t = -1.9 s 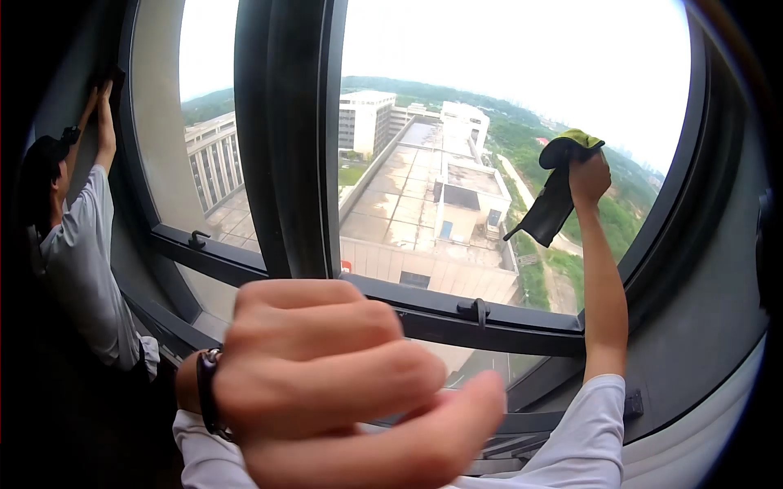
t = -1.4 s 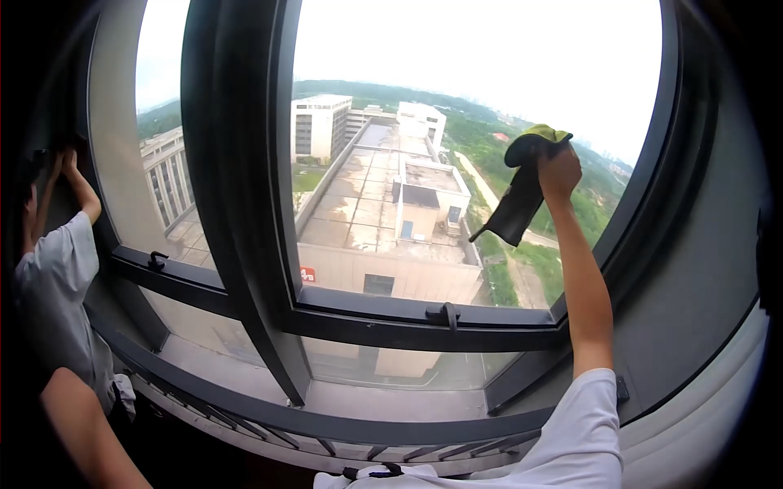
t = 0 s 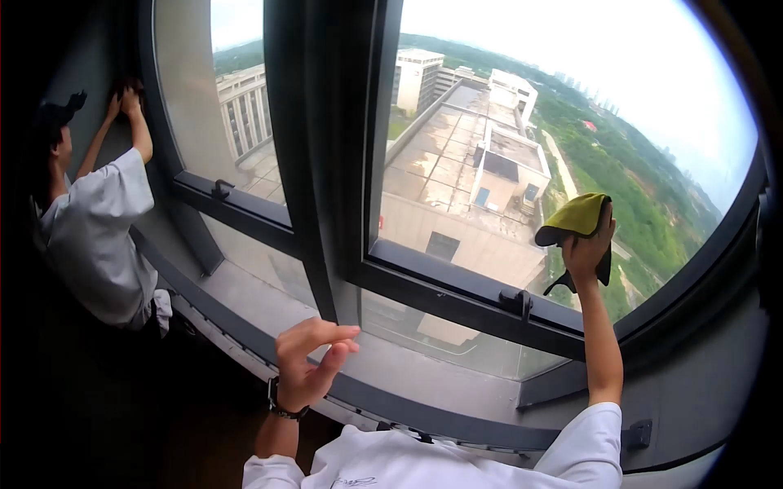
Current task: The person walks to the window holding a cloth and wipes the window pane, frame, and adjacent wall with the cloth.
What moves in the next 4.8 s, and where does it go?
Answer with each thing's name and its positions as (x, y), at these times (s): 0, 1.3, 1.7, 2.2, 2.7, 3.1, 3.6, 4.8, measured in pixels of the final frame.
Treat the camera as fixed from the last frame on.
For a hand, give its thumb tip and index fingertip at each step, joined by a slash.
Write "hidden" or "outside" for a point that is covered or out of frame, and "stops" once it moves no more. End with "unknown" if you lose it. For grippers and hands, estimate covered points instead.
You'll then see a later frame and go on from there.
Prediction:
yellow and dark grey cleaning cloth: (580, 227) (538, 245) (546, 229) (597, 259) (612, 254) (622, 287) (630, 293) (433, 272)
left hand: (346, 344)/(355, 330) (357, 349)/(355, 349) (358, 346)/(352, 345) (345, 340)/(341, 338) (334, 338)/(330, 338) (345, 343)/(343, 343) (361, 348)/(360, 346) (355, 365)/(353, 363)
right hand: (571, 231)/(584, 207) (518, 248)/(532, 221) (533, 235)/(547, 213) (596, 256)/(603, 250) (625, 248)/(631, 246) (638, 283)/(641, 273) (636, 288)/(633, 275) (399, 262)/(400, 246)

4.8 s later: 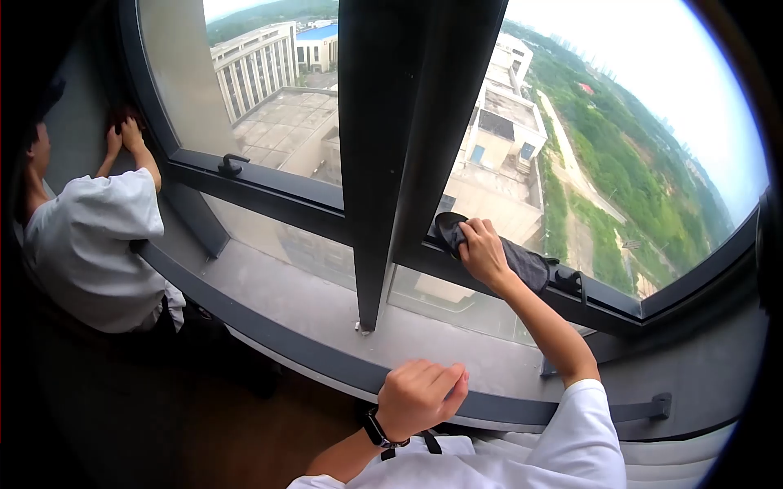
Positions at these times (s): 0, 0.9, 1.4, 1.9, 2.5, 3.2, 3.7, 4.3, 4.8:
yellow and dark grey cleaning cloth: (499, 254) (610, 277) (696, 278) (636, 242) (623, 250) (660, 210) (622, 155) (577, 184) (564, 186)
left hand: (461, 375)/(460, 373) (459, 360)/(453, 355) (455, 352)/(447, 345) (453, 353)/(447, 346) (454, 353)/(451, 347) (454, 361)/(454, 354) (455, 368)/(457, 360) (465, 382)/(460, 379) (458, 388)/(456, 385)
right hand: (462, 244)/(462, 225) (633, 261)/(631, 248) (705, 279)/(709, 268) (628, 233)/(635, 227) (616, 236)/(620, 244) (664, 181)/(670, 185) (609, 130)/(616, 142) (544, 169)/(556, 182) (526, 174)/(535, 184)

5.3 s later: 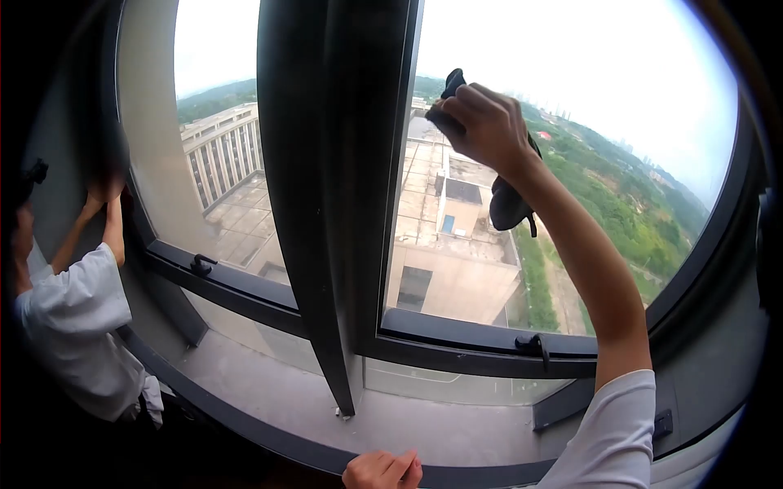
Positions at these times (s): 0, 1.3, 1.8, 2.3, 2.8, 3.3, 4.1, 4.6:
yellow and dark grey cleaning cloth: (483, 141) (653, 273) (651, 277) (671, 259) (661, 290) (646, 305) (645, 280) (632, 306)
left hand: (418, 461)/(412, 458) (397, 444)/(396, 441) (397, 445)/(395, 444) (407, 444)/(399, 441) (397, 439)/(390, 439) (394, 439)/(388, 440) (393, 446)/(389, 446) (433, 467)/(435, 462)
right hand: (436, 112)/(447, 114) (666, 247)/(670, 249) (668, 249)/(672, 253) (677, 236)/(682, 245) (661, 271)/(667, 278) (641, 294)/(649, 295) (646, 261)/(652, 259) (631, 292)/(636, 296)

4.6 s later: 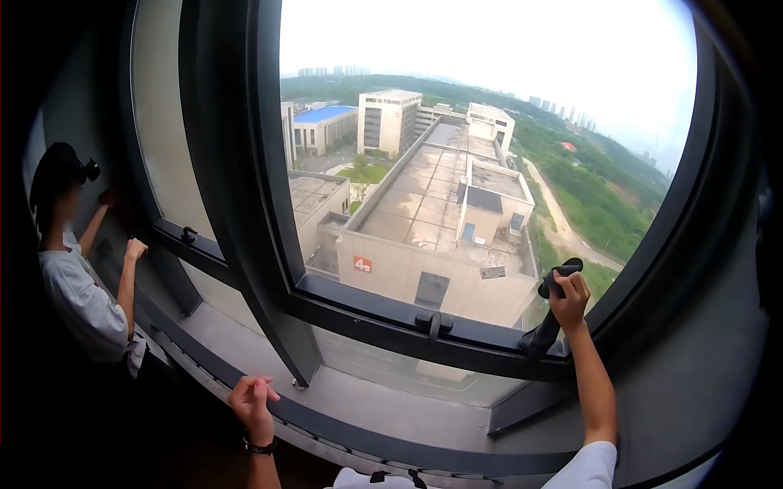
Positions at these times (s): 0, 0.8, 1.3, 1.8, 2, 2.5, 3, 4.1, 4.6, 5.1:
yellow and dark grey cleaning cloth: (554, 293) (559, 283) (557, 285) (549, 281) (550, 266) (522, 253) (498, 281) (456, 314) (485, 324) (542, 345)
left hand: (258, 381)/(268, 383) (333, 398)/(333, 395) (345, 399)/(346, 395) (343, 402)/(346, 396) (344, 400)/(345, 395) (342, 401)/(344, 397) (342, 396)/(345, 392) (341, 403)/(342, 395) (339, 417)/(341, 403) (341, 411)/(341, 402)
right hand: (553, 277)/(558, 281) (560, 267)/(562, 267) (558, 268)/(559, 268) (545, 267)/(546, 269) (545, 248)/(548, 252) (512, 240)/(511, 241) (491, 270)/(491, 276) (449, 317)/(435, 306) (474, 326)/(463, 319) (542, 346)/(540, 339)

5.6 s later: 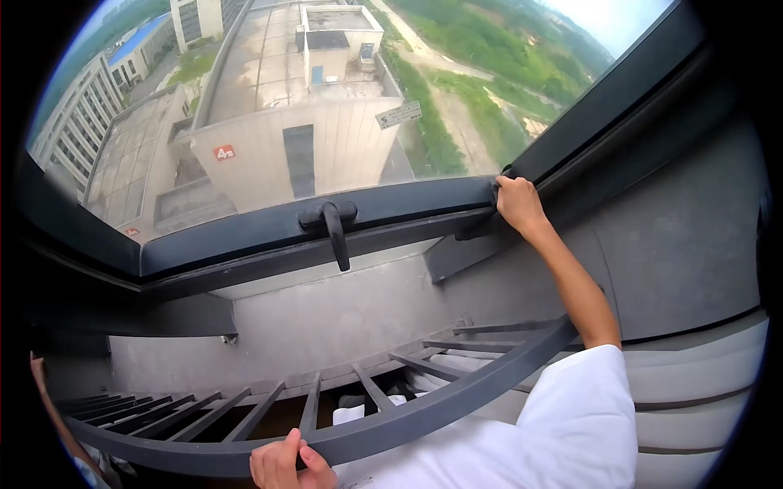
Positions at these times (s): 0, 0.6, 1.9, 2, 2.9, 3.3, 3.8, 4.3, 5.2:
yellow and dark grey cleaning cloth: (498, 202) (481, 216) (296, 253) (307, 246) (302, 247) (268, 254) (227, 258) (206, 267) (250, 268)
left hand: (304, 442)/(296, 430) (304, 447)/(294, 431) (312, 454)/(306, 445) (316, 456)/(310, 447) (318, 457)/(310, 450) (286, 488)/(282, 485) (205, 447)/(192, 438) (209, 448)/(195, 437) (202, 447)/(196, 438)
right hand: (503, 187)/(503, 190) (493, 187)/(488, 179) (280, 234)/(287, 230) (277, 230)/(283, 220) (278, 275)/(283, 267) (210, 279)/(215, 271) (204, 279)/(203, 271) (183, 284)/(184, 276) (287, 273)/(263, 265)

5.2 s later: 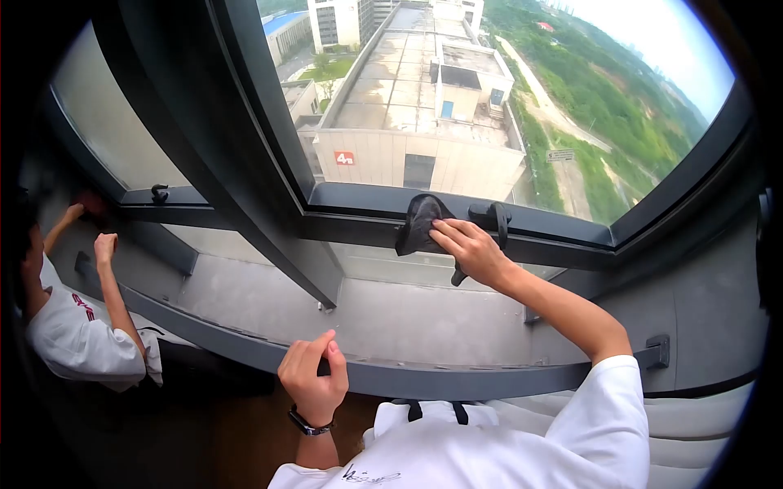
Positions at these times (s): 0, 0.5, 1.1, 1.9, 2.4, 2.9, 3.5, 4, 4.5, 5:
yellow and dark grey cleaning cloth: (426, 230) (518, 242) (577, 245) (601, 268) (668, 145) (636, 106) (696, 112) (702, 93) (710, 68) (690, 98)
right hand: (453, 244)/(439, 230) (543, 259)/(527, 244) (615, 224)/(594, 215) (624, 241)/(607, 238) (694, 129)/(701, 127) (614, 106)/(617, 77) (682, 101)/(693, 84) (686, 83)/(697, 65) unknown

